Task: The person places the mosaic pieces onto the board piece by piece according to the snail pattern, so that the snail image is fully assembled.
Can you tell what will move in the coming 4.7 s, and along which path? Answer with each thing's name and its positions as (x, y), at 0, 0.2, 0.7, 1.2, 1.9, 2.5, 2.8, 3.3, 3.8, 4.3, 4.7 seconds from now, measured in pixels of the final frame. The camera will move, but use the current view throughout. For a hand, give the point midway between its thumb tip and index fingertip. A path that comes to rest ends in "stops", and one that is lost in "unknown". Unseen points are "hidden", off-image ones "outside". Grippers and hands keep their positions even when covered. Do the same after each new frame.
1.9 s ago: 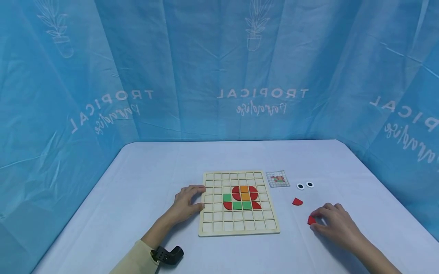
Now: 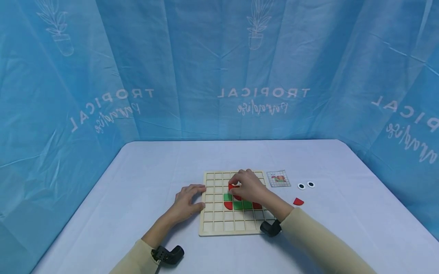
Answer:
red quarter-circle mosaic piece: (298, 202) (298, 202) (298, 202) (298, 202) (298, 202) (298, 202) (298, 202) (297, 201) (285, 200) stops
right hand: (224, 188) (220, 186) (219, 187) (219, 189) (224, 184) (272, 191) (290, 202) (295, 206) (278, 202) (283, 201) (283, 201)

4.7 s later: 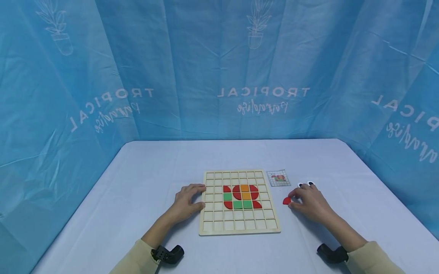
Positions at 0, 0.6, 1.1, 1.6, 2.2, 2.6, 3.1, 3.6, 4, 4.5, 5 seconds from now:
red quarter-circle mosaic piece: (287, 201) (264, 192) (227, 186) (218, 187) stops
round black-and-white eye piece: (301, 185) (301, 185) (301, 185) (301, 185) (301, 185) (301, 185) (301, 185) (301, 185) (301, 185) (302, 185) (288, 182)
right hand: (283, 201) (261, 192) (224, 186) (215, 187) (216, 189) (217, 187) (254, 176) (288, 180) (293, 184) (295, 185) (282, 182)

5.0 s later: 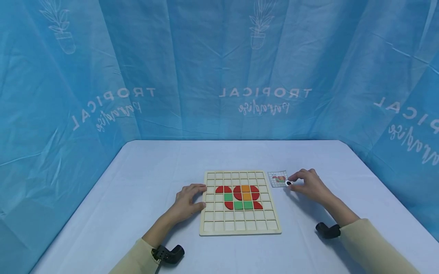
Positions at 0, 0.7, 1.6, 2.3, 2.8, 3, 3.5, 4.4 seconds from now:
round black-and-white eye piece: (289, 183) (236, 178) (228, 180) stops
right hand: (283, 183) (230, 178) (223, 182) (226, 176) (273, 172) (290, 176) (306, 184) (303, 185)

